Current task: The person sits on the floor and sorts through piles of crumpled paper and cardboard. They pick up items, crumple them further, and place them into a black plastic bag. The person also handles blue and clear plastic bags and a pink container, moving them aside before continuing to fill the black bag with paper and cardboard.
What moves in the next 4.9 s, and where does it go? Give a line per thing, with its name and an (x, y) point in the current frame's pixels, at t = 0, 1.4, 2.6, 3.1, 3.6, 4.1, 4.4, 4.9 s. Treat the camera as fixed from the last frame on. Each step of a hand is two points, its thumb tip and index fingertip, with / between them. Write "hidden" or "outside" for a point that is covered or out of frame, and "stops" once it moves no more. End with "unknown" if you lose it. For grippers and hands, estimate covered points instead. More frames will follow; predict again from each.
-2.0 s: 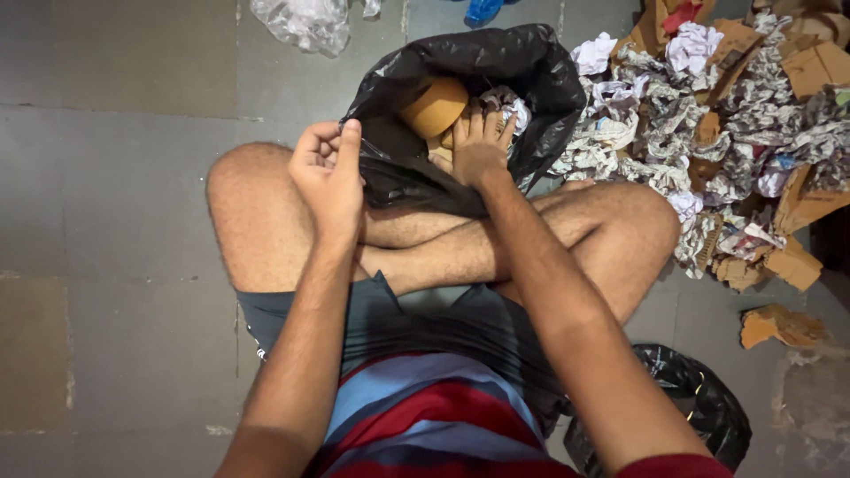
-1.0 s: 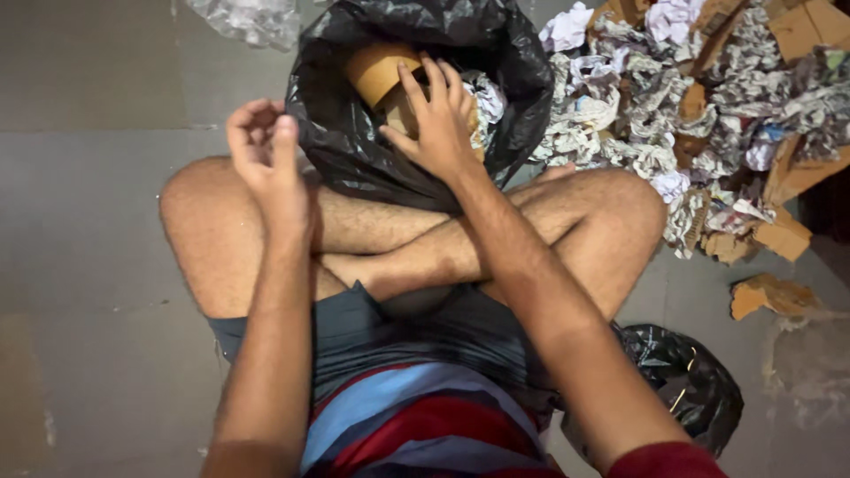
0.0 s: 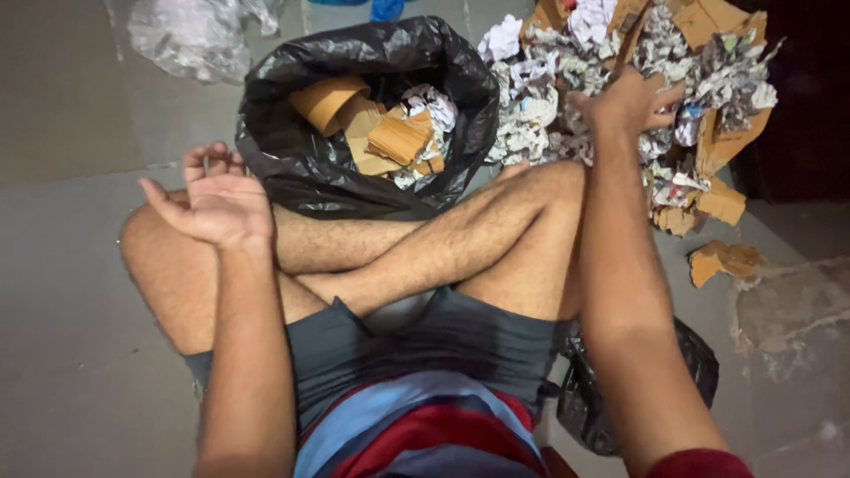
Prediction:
crumpled white newspaper sheet: hidden (446, 111) (410, 135) (463, 114) (463, 134) (449, 166) (412, 152) (464, 175)
left hand: (143, 184)/(202, 161) (457, 153)/(414, 92) (355, 93)/(355, 90) (461, 145)/(430, 115) (436, 90)/(425, 102) (413, 122)/(418, 122) (385, 93)/(401, 113) (471, 140)/(412, 100)
right hand: (574, 94)/(616, 83) (486, 91)/(485, 75) (473, 107)/(466, 93) (453, 126)/(451, 99) (489, 113)/(458, 81) (470, 115)/(446, 148) (424, 176)/(413, 109) (479, 135)/(450, 141)

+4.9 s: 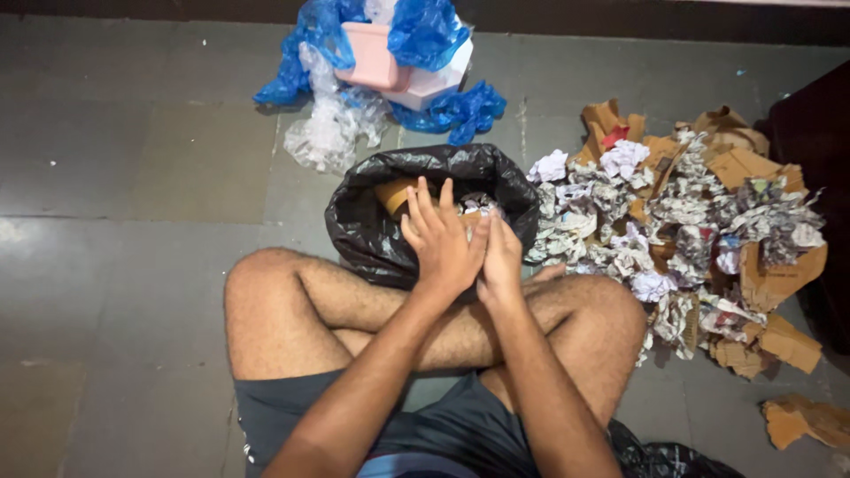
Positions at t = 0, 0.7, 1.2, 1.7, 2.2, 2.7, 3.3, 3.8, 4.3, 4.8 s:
crumpled white newspaper sheet: (478, 239) (457, 191) (448, 194) (466, 180) stops
large brown cardboard piece: (781, 276) (781, 276) (781, 276) (781, 260) (781, 251) outside (443, 272) (445, 288) (418, 247) (446, 194)
crumpled newspaper with red marks: (729, 317) (729, 317) (729, 317) (729, 317) (729, 317) (716, 325) (714, 400) stops
left hand: (488, 214)/(446, 179) (426, 255)/(414, 240) (395, 267)/(388, 260) (438, 292)/(434, 283) (434, 289)/(431, 281) (434, 286)/(431, 280) (430, 211)/(440, 218) (432, 235)/(450, 253) (427, 247)/(433, 193) (382, 205)/(326, 187)
right hand: (502, 215)/(478, 218) (436, 219)/(449, 180) (442, 210)/(458, 192) (776, 203)/(802, 208) (775, 268)/(782, 276) outside (449, 297)/(456, 265) (451, 314)/(451, 301) (424, 305)/(448, 257) (472, 227)/(477, 187)

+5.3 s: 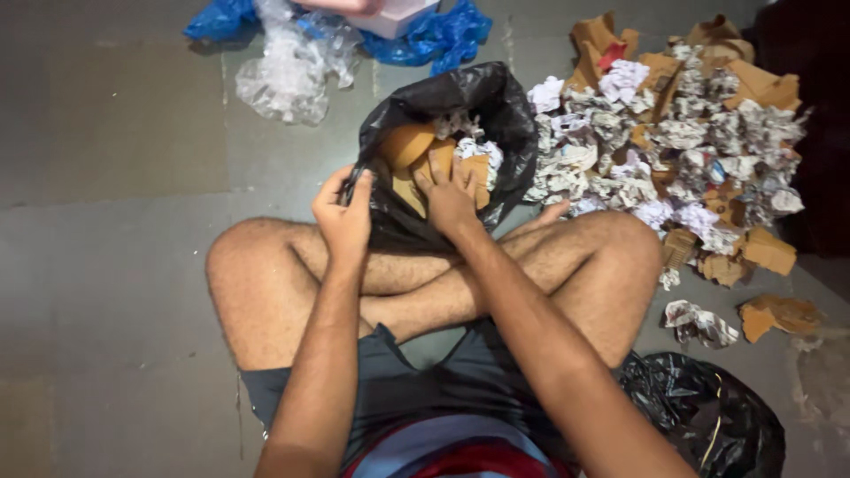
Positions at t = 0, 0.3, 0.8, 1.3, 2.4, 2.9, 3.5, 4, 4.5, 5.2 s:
large brown cardboard piece: (438, 165) (446, 146) stops
crumpled newspaper with colored print: (614, 126) (614, 126) (597, 118) (585, 113) (573, 142) (471, 155) (448, 139) (436, 145) (448, 154) (512, 126)
left hand: (365, 175)/(362, 169) (361, 177)/(356, 170) (353, 186)/(323, 165) (352, 186)/(330, 171) (573, 170)/(551, 98) (447, 142)/(440, 139) (445, 158)/(412, 122) (416, 156)/(392, 124) (400, 139)/(386, 106) (512, 90)/(513, 66)
right hand: (420, 194)/(414, 171) (479, 189)/(457, 171) (592, 127)/(635, 98) (571, 145)/(589, 123) (576, 139)/(573, 117) (525, 132)/(526, 117) (461, 145)/(461, 126) (462, 133)/(468, 123) (468, 120)/(464, 128) (515, 78)/(514, 70)

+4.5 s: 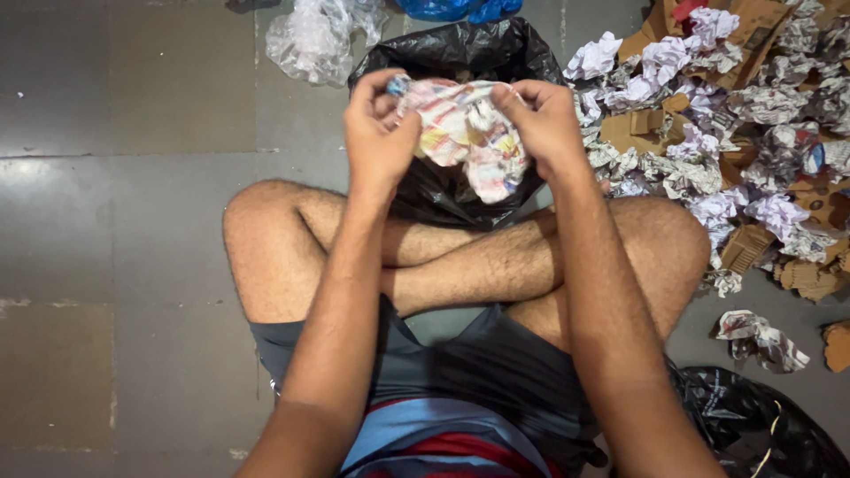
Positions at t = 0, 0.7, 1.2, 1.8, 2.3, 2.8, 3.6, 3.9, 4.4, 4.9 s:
crumpled newspaper with colored print: (465, 130) (538, 102) (492, 54) (490, 93) (559, 65) (497, 117) (456, 114) (449, 127) (463, 136) (463, 136)
crumpled gray newspaper: (766, 105) (766, 105) (766, 105) (766, 105) (766, 105) (766, 105) (766, 105) (766, 105) (780, 103) (792, 101)
left hand: (415, 110)/(401, 72) (545, 56)/(550, 25) (487, 31)/(496, 32) (434, 4)/(464, 37) (496, 64)/(522, 33) (471, 88)/(482, 90) (419, 155)/(353, 124) (399, 170)/(328, 131) (360, 160)/(322, 139) (347, 155)/(322, 143)
right hand: (496, 90)/(494, 98) (548, 41)/(550, 31) (518, 58)/(490, 62) (589, 24)/(527, 30) (586, 36)/(545, 69) (523, 117)/(500, 78) (442, 134)/(444, 112) (417, 165)/(431, 117) (771, 83)/(775, 79) (760, 124)/(828, 94)

